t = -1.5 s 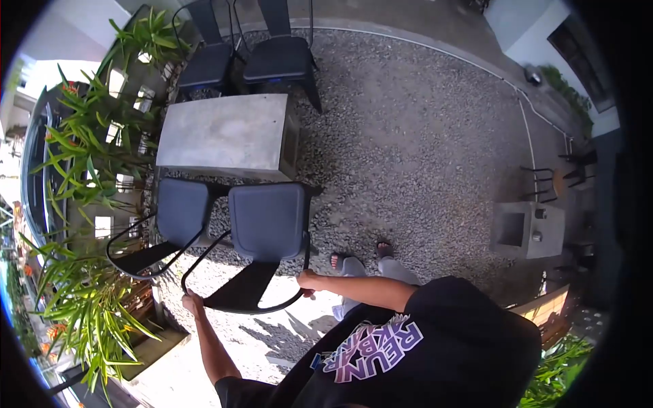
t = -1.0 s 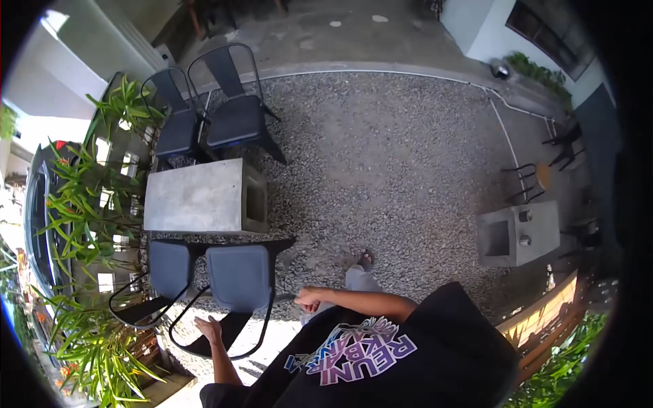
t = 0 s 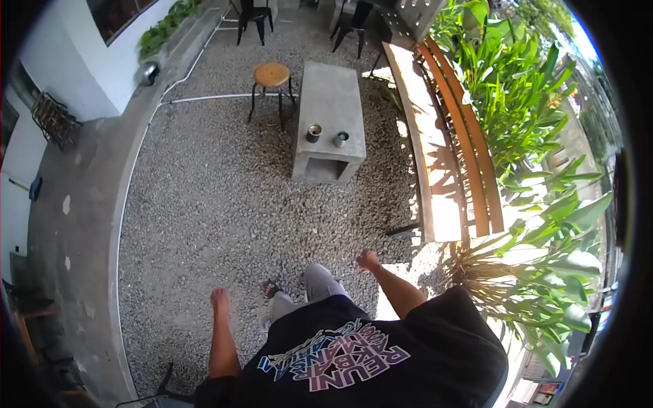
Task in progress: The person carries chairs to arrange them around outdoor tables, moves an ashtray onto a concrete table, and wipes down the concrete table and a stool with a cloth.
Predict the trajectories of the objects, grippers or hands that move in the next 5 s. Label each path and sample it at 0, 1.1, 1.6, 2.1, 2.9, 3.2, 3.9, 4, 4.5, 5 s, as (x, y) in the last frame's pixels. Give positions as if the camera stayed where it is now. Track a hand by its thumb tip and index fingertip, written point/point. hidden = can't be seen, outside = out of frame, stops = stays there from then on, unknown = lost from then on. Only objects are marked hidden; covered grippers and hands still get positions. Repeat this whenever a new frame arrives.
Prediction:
dark metal cylindrical ashtray: (341, 138) (338, 140) (224, 247) outside outside outside outside stops
left hand: (225, 292)/(225, 294) (291, 208)/(284, 209) (241, 264)/(213, 266) outside outside outside outside outside (81, 357)/(79, 348) (49, 323)/(50, 321)
right hand: (355, 265)/(361, 258) (333, 141)/(342, 130) (230, 255)/(210, 235) outside outside (183, 391)/(168, 384) outside/(174, 400) (174, 406)/(166, 399) (79, 358)/(78, 353) (43, 303)/(43, 299)

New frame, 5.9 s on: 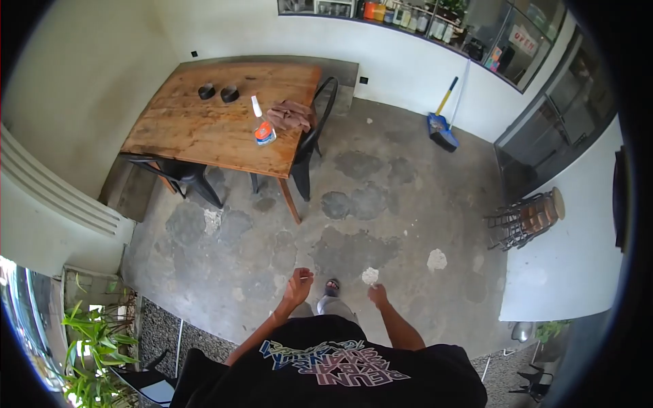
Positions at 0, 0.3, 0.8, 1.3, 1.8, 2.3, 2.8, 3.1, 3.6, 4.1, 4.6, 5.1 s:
pinkish-brown cloth: (290, 114) (290, 114) (283, 109) (288, 105) (327, 78) (466, 346) outside outside outside outside hidden outside
left hand: (310, 278)/(306, 271) (293, 234)/(289, 230) (247, 192)/(247, 192) (299, 115)/(291, 105) (325, 84)/(320, 82) (465, 333)/(462, 330) outside outside outside outside outside outside
right hand: (366, 290)/(368, 288) (310, 135)/(313, 129) (285, 106)/(290, 104) (329, 136)/(328, 140) (360, 307)/(357, 307) (442, 363)/(440, 355) outside outside outside outside unknown

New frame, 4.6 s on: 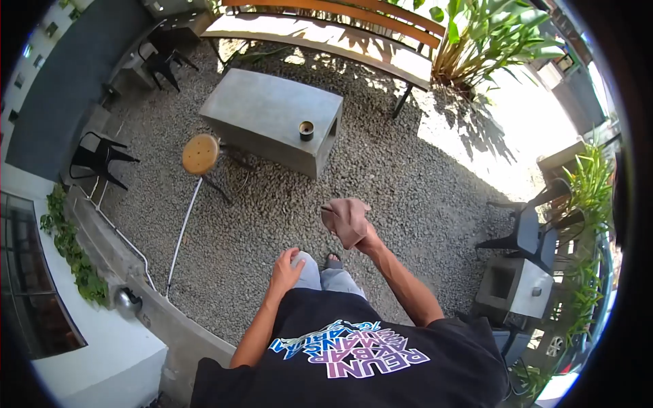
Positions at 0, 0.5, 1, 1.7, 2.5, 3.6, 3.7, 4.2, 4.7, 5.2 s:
black ashtray with brass-colored top: (306, 131) (306, 131) (306, 130) (259, 164) (267, 152) (268, 135) (263, 132) (209, 139) (187, 147) (182, 152)
pinkish-brown cloth: (345, 219) (360, 155) (327, 96) (258, 121) (250, 130) (308, 139) (301, 136) (311, 90) (217, 106) (305, 119)
left hand: (303, 260)/(296, 249) (306, 151)/(296, 143) (311, 126)/(296, 121) (270, 156)/(250, 154) (279, 144)/(258, 144) (279, 129)/(261, 126) (274, 126)/(257, 123) (217, 133)/(205, 131) (192, 139)/(180, 141) (187, 143)/(176, 148)
right hand: (342, 217)/(336, 213) (366, 142)/(365, 143) (326, 101)/(326, 98) (264, 119)/(256, 114) (252, 129)/(248, 128) (308, 145)/(300, 139) (309, 136)/(303, 130) (298, 93)/(303, 87) (219, 115)/(216, 108) (308, 104)/(315, 101)

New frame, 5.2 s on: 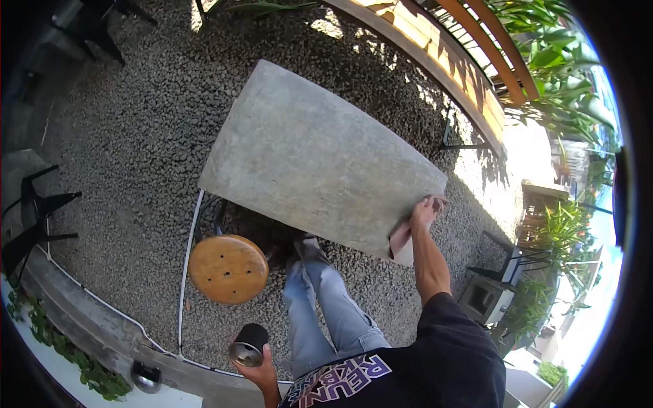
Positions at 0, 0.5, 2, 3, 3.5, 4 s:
black ashtray with brass-colored top: (248, 346) (260, 323) (270, 312) (295, 285) (291, 291) (282, 252)
pinkish-brown cloth: (413, 224) (231, 165) (254, 101) (446, 190) (344, 156) (327, 202)
left hand: (266, 346)/(231, 344) (282, 323)/(243, 320) (295, 310)/(255, 306) (323, 286)/(285, 273) (319, 290)/(279, 280) (314, 253)/(269, 244)
right hand: (422, 198)/(430, 193) (208, 182)/(198, 169) (234, 120)/(222, 111) (448, 181)/(453, 178) (317, 167)/(320, 148) (333, 232)/(323, 214)

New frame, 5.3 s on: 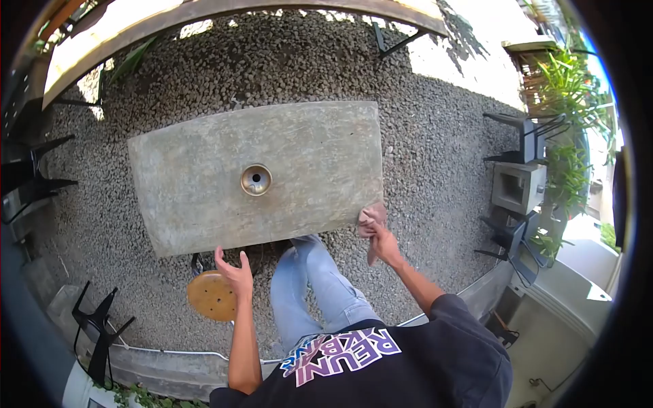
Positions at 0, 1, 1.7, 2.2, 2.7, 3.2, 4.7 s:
pinkish-brown cloth: (370, 224) (173, 377) (409, 403) (407, 404) outside outside (468, 396)
left hand: (243, 255)/(219, 248) (340, 390)/(344, 383) (408, 402)/(402, 403) (409, 404)/(406, 403) outside outside (469, 394)/(472, 390)
right hand: (378, 232)/(371, 221) (191, 380)/(182, 372) outside outside outside outside (469, 398)/(468, 396)

